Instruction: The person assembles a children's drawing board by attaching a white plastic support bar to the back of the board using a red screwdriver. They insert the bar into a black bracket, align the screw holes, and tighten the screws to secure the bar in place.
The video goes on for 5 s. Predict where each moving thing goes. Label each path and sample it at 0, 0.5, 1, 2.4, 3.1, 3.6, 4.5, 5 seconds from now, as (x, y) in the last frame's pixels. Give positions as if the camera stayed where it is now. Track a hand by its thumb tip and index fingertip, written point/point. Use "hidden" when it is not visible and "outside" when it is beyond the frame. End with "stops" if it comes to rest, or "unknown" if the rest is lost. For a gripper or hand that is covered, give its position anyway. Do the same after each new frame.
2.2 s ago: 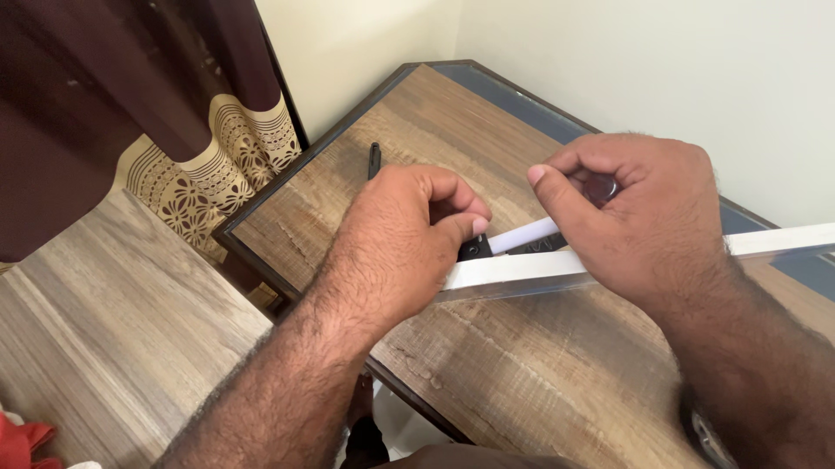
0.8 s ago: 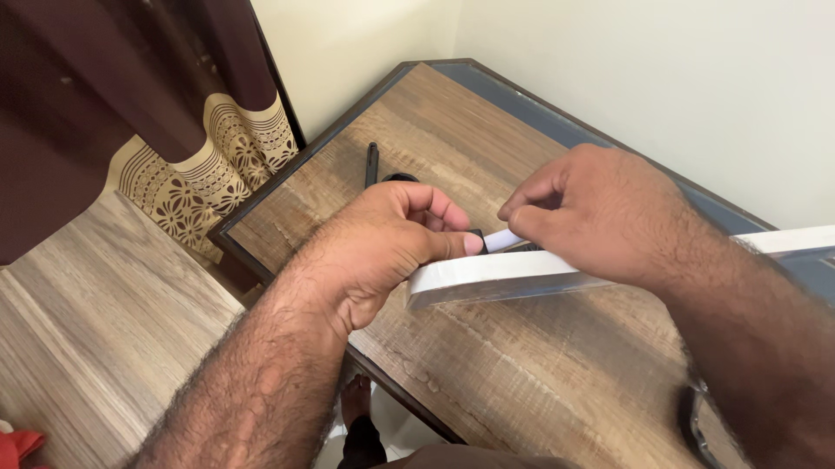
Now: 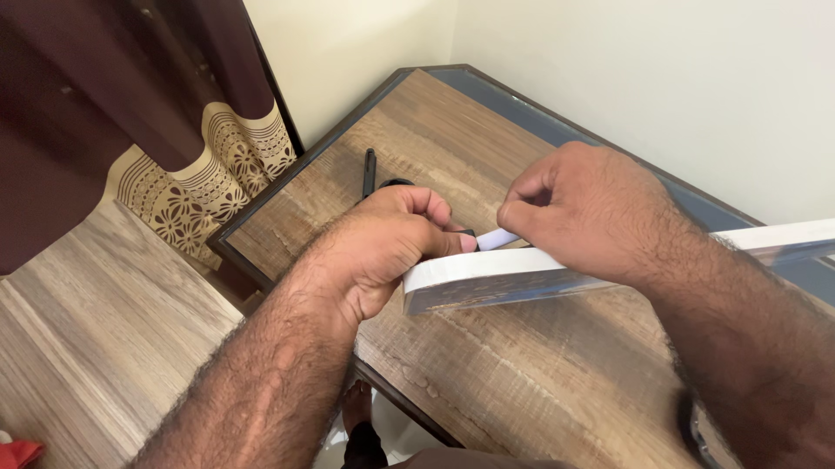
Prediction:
blue cartoon-printed board with white edge: (613, 276) (618, 274) (633, 271) (646, 279) (641, 283) (640, 284) (642, 275) (638, 276)
red-handled screwdriver: hidden hidden hidden (561, 183) (531, 194) (553, 169) (567, 86) (525, 119)
white support bar with black corner: (501, 237) (505, 231) (510, 228) (509, 226) (521, 225) (529, 224) (546, 223) (545, 223)
small silver screw: hidden hidden hidden hidden hidden hidden (467, 247) (457, 262)
left hand: (472, 237)/(453, 222) (471, 233)/(448, 231) (468, 237)/(459, 238) (474, 222)/(458, 222) (473, 224)/(441, 227) (476, 240)/(447, 232) (494, 266)/(463, 237) (494, 264)/(464, 238)
right hand: (512, 215)/(521, 234) (508, 206)/(519, 225) (505, 197)/(514, 217) (504, 204)/(496, 204) (471, 215)/(479, 233) (498, 188)/(494, 196) (563, 56)/outside (522, 89)/outside

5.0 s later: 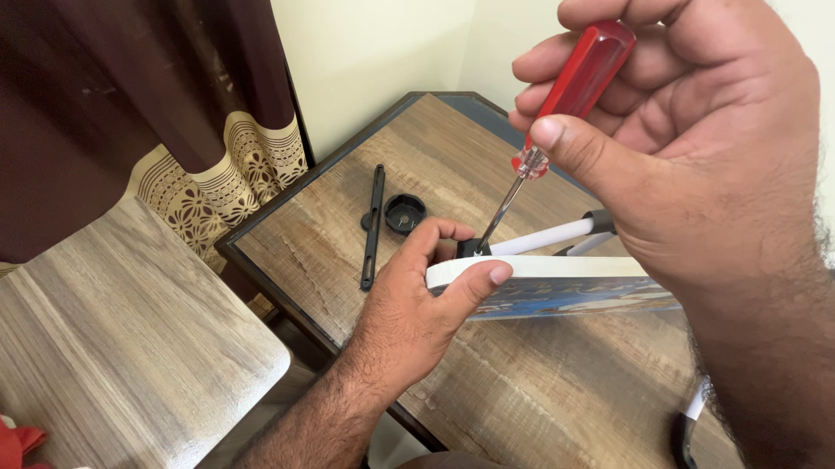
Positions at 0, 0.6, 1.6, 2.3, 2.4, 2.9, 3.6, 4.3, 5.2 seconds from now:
blue cartoon-printed board with white edge: (633, 287) (633, 288) (629, 287) (635, 291) (635, 291) (636, 293) (633, 290) (633, 289) (657, 284)
red-handled screwdriver: (545, 135) (542, 137) (534, 137) (527, 153) (524, 150) (529, 154) (512, 151) (509, 153) (503, 160)
left hand: (503, 267)/(474, 245) (502, 263)/(472, 242) (501, 265)/(483, 256) (500, 267)/(486, 262) (500, 268)/(487, 260) (500, 270)/(481, 249) (500, 269)/(476, 259) stops
right hand: (545, 110)/(573, 17) (528, 114)/(574, 21) (516, 132)/(557, 21) (493, 168)/(521, 34) (498, 161)/(524, 10) (504, 150)/(545, 45) (499, 159)/(536, 30) (496, 152)/(536, 45) (490, 180)/(512, 61)

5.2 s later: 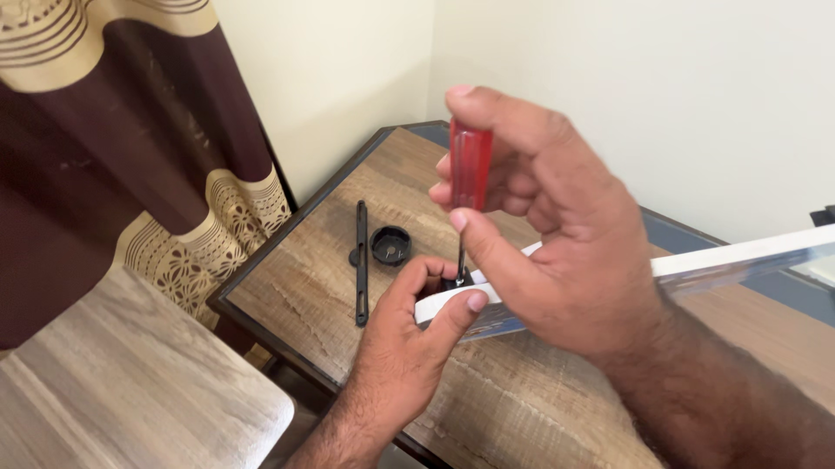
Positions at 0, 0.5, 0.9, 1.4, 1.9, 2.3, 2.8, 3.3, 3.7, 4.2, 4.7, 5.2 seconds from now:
blue cartoon-printed board with white edge: (633, 283) (651, 275) (654, 279) (645, 254) (653, 257) (659, 260) stops
red-handled screwdriver: (467, 195) (462, 206) (465, 211) (470, 198) (487, 186) (486, 184) (480, 189) (486, 178) stops
white support bar with black corner: (530, 251) (520, 257) (508, 264) (503, 250) (502, 260) (501, 259) (497, 259) (506, 253) (502, 257) (504, 253) stops
small silver screw: (459, 281) (456, 278) hidden hidden hidden (478, 262) (478, 260) (478, 257) (478, 256) (478, 256) (479, 251) (475, 258)
left hand: (480, 295)/(466, 283) (474, 299)/(466, 290) (464, 301)/(462, 294) (458, 288)/(454, 279) (460, 293)/(462, 285) (458, 292)/(458, 276) (457, 287)/(455, 279) (455, 287)/(452, 277) (461, 288)/(457, 280) (455, 283)/(453, 277) (453, 279)/(451, 275) (455, 287)/(451, 280)
right hand: (460, 212)/(460, 110) (452, 221)/(454, 116) (426, 219)/(448, 120) (442, 215)/(472, 107) (470, 214)/(500, 88) (462, 211)/(499, 86) (446, 223)/(499, 101) (454, 198)/(495, 77) (467, 204)/(486, 92) (460, 203)/(478, 105) (475, 207)/(476, 127) (456, 198)/(478, 113)

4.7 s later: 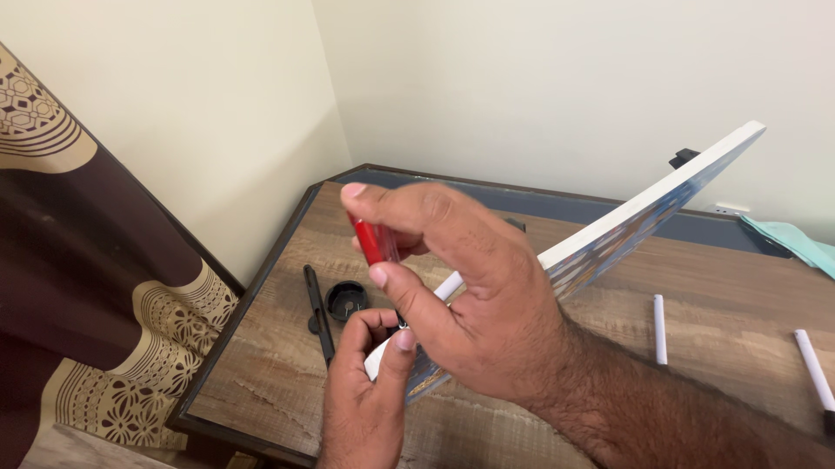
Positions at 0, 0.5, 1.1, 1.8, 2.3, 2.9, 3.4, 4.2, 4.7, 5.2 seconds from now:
blue cartoon-printed board with white edge: (590, 255) (591, 257) (591, 255) (589, 255) (590, 260) (597, 273) (606, 282) stops
red-handled screwdriver: (381, 253) (388, 252) (384, 253) (378, 253) (383, 259) (381, 267) (417, 267) (410, 258) stops
white support bar with black corner: (450, 287) (454, 285) (453, 284) (457, 284) (456, 289) (468, 285) (458, 310) (463, 304) stops
left hand: (408, 330)/(408, 322) (412, 336)/(410, 326) (409, 333)/(409, 326) (415, 339)/(412, 328) (422, 344)/(416, 330) (424, 343)/(423, 334) (434, 338)/(430, 330) (441, 331)/(437, 330) stops
right hand: (390, 277)/(362, 207) (368, 273)/(361, 191) (369, 268)/(359, 204) (371, 269)/(353, 201) (363, 268)/(361, 200) (390, 277)/(360, 205) (401, 263)/(394, 189) (398, 254)/(390, 196) (407, 248)/(401, 180) (393, 256)/(385, 182)

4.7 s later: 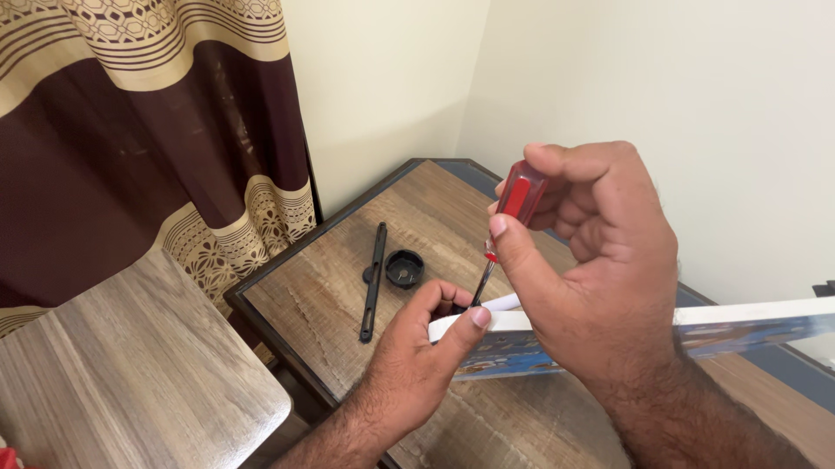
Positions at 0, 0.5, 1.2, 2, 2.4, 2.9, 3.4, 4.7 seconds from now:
white support bar with black corner: (508, 301) (508, 299) (513, 298) (514, 298) (522, 295) stops
right hand: (504, 218)/(532, 158) (490, 219)/(519, 153) (495, 209)/(524, 152) (501, 204)/(536, 168) (510, 197)/(546, 164) (512, 202)/(542, 164) (500, 205)/(532, 178) (513, 193)/(540, 172)

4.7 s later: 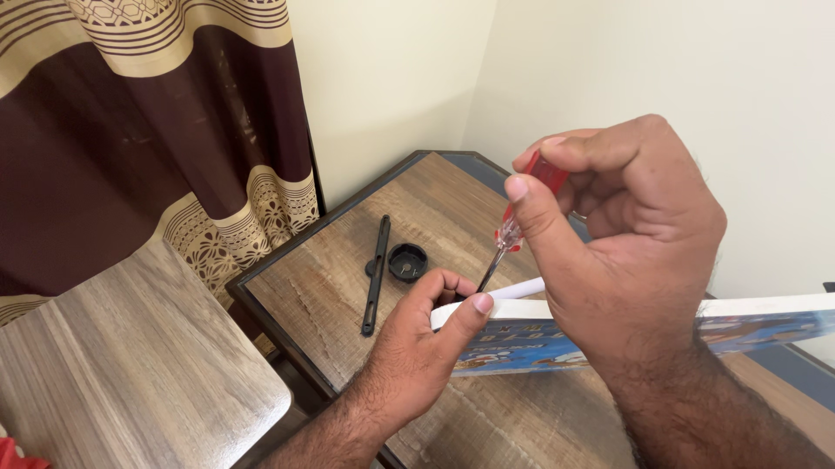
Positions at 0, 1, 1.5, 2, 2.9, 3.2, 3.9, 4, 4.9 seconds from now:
right hand: (524, 184)/(554, 162) (511, 183)/(539, 144) (525, 199)/(541, 146) (496, 202)/(530, 148) (499, 201)/(530, 156) (518, 200)/(528, 155) (518, 204)/(527, 154) (510, 196)/(518, 147) (514, 201)/(525, 154)

